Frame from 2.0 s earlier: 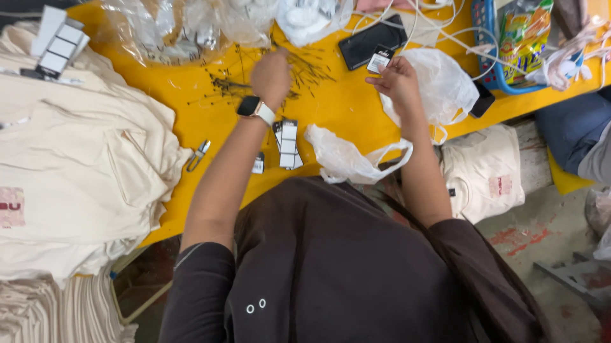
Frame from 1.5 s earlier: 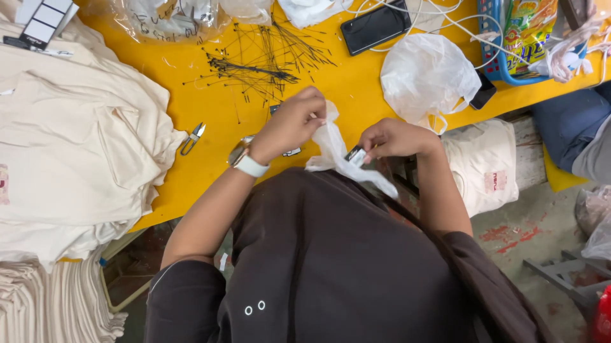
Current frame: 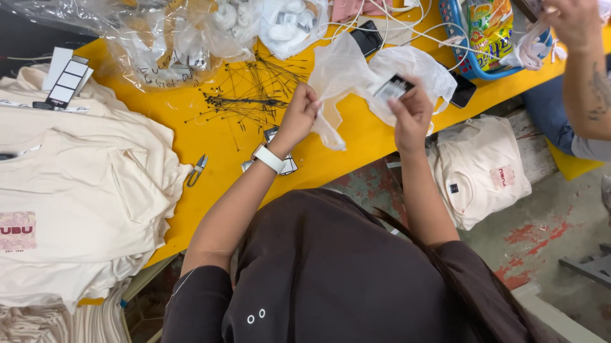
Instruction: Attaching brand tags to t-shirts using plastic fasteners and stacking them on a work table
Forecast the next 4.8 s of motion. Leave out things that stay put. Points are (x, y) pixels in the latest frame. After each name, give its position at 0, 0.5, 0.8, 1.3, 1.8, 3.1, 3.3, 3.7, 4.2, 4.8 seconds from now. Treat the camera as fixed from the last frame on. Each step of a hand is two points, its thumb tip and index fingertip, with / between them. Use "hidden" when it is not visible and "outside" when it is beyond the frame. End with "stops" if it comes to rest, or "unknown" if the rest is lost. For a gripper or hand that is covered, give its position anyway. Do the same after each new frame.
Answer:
small translucent white plastic bag: (338, 80) (331, 82) (336, 88) (310, 86) (310, 91) (337, 206) (358, 193) (350, 171) (332, 152) (337, 159)
left hand: (318, 101)/(315, 97) (323, 110)/(320, 108) (321, 107)/(318, 104) (288, 100)/(286, 99) (297, 108)/(294, 106) (363, 206)/(355, 200) (353, 215)/(356, 213) (355, 183)/(355, 178) (343, 181)/(342, 173) (344, 183)/(342, 186)
right hand: (388, 96)/(397, 102) (334, 122)/(326, 114) (327, 117)/(328, 113) (344, 69)/(341, 60) (340, 84)/(338, 63) (350, 224)/(346, 217) (391, 180)/(394, 179) (371, 173)/(373, 165) (349, 161)/(352, 165) (346, 161)/(347, 160)

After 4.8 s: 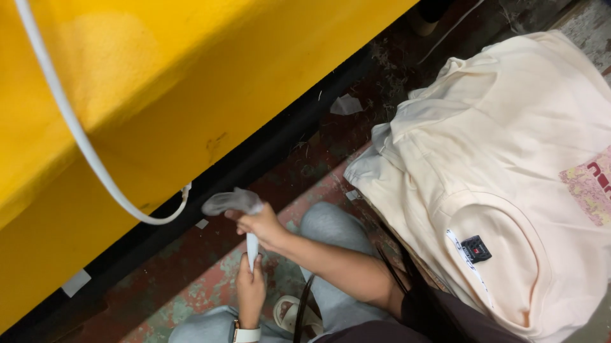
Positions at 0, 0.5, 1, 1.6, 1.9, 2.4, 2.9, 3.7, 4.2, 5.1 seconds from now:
small translucent white plastic bag: (244, 212) (240, 230) (224, 249) (226, 247) (226, 244) (225, 308) hidden hidden outside hidden
left hand: (258, 260)/(257, 265) (241, 260)/(241, 254) (203, 285)/(200, 274) (208, 285)/(207, 278) (230, 280)/(227, 274) (220, 333)/(217, 326) unknown
right hand: (234, 221)/(234, 219) (234, 209)/(249, 228) (232, 212)/(233, 208) (238, 220)/(234, 215) (241, 216)/(238, 204) (255, 326)/(226, 330) unknown

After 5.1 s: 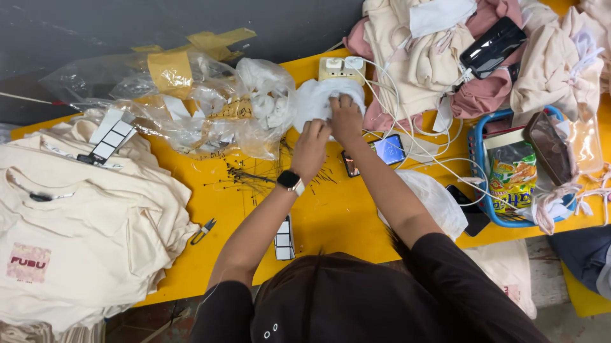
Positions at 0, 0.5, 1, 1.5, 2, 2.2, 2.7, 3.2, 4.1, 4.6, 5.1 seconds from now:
white plastic bag of wrapped bundles: (327, 105) (323, 123) (317, 132) stops
long black and white brand tag: (284, 238) (284, 238) (284, 238) (284, 238) (284, 238) (284, 238) (284, 238) (284, 238) (284, 238) (288, 220) (290, 220)
left hand: (319, 136)/(327, 133) (262, 164)/(262, 152) (254, 243)/(257, 243) (176, 310)/(182, 302) (184, 286)/(188, 285) (203, 278)/(208, 270) (161, 259)/(164, 254) (43, 184)/(51, 176) (251, 231)/(247, 217) (250, 231)/(248, 218) (250, 228)/(248, 225)
right hand: (330, 122)/(334, 99) (342, 109)/(356, 105) (254, 245)/(253, 229) (137, 332)/(129, 324) (151, 269)/(148, 258) (191, 236)/(190, 218) (249, 255)/(248, 228) (255, 251)/(257, 221) (258, 242)/(254, 225) (286, 213)/(290, 202) (296, 209)/(299, 202)

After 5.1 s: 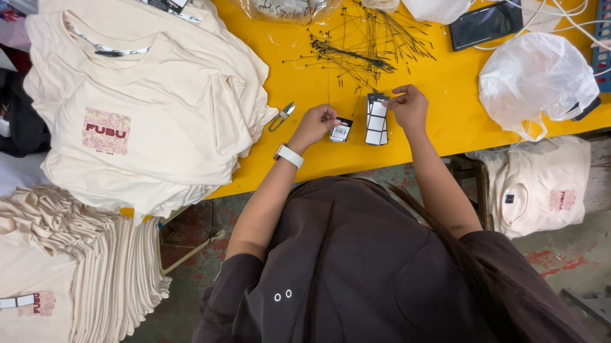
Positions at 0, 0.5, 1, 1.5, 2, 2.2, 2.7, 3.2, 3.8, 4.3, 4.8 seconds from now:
small black barcode tag: (341, 130) (355, 126) (324, 119) (318, 111) (262, 125) (223, 138) (171, 148) (154, 138) (155, 135) (156, 135) (144, 122)
long black and white brand tag: (376, 118) (379, 118) (324, 128) (318, 110) (260, 140) (219, 156) (169, 167) (154, 155) (161, 153) (162, 151) (150, 133)
thin black plastic fastener: hidden hidden hidden hidden (266, 108) (221, 128) (166, 144) (152, 132) (156, 126) (154, 124) (185, 152)
left hand: (338, 123)/(337, 120) (352, 119)/(351, 117) (319, 108)/(315, 94) (311, 110)/(317, 104) (251, 117)/(249, 108) (207, 133)/(208, 126) (155, 144)/(153, 139) (138, 133)/(140, 127) (141, 130)/(141, 124) (141, 130)/(140, 124) (131, 137)/(136, 133)
right hand: (388, 104)/(393, 94) (395, 101)/(393, 94) (338, 42)/(334, 35) (351, 34)/(352, 36) (272, 107)/(271, 105) (228, 128)/(223, 127) (169, 143)/(167, 144) (156, 132)/(153, 132) (161, 126)/(157, 126) (159, 125)/(154, 125) (166, 123)/(155, 119)

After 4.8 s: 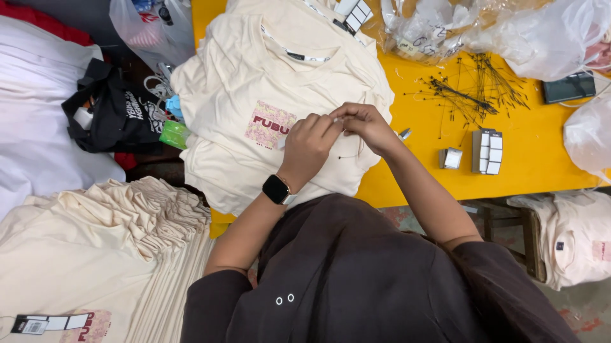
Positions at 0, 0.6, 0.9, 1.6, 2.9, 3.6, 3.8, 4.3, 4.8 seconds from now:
small black barcode tag: (325, 118) (306, 104) (306, 104) (306, 104) (312, 92) (306, 75) (297, 81) (291, 82) (293, 86)
long black and white brand tag: (316, 132) (293, 115) (293, 115) (293, 115) (307, 101) (295, 124) (294, 101) (293, 103) (295, 106)
thin black plastic fastener: (353, 152) (312, 75) (315, 71) (311, 66) (294, 59) (284, 49) (289, 53) (283, 65) (285, 73)
left hand: (336, 126)/(341, 123) (289, 67)/(294, 57) (294, 65)/(294, 67) (294, 65)/(295, 65) (301, 111)/(319, 104) (302, 95)/(307, 100) (296, 77)/(291, 62) (286, 74)/(277, 63) (290, 79)/(286, 74)
right hand: (342, 122)/(331, 117) (311, 66)/(310, 61) (315, 70)/(316, 56) (306, 64)/(316, 46) (289, 54)/(288, 45) (277, 42)/(275, 42) (283, 40)/(282, 44) (289, 56)/(288, 66) (284, 63)/(286, 69)

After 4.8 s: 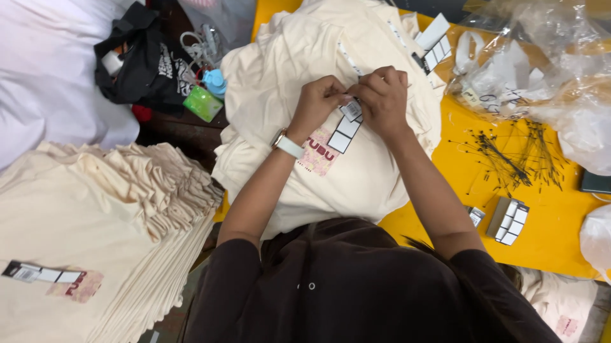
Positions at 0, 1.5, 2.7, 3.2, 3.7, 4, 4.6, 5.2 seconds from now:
cream FUBU t-shirt: (339, 158) (336, 144) (395, 195) (443, 251) (295, 317) outside outside outside
left hand: (348, 97)/(346, 92) (245, 85)/(249, 64) (243, 225)/(246, 220) (177, 272)/(143, 258) unknown
right hand: (353, 87)/(351, 93) (426, 131)/(424, 130) (578, 186)/(565, 174) outside (522, 182)/(538, 187) (394, 114)/(399, 109) (344, 280)/(322, 273) (20, 170)/(19, 192)

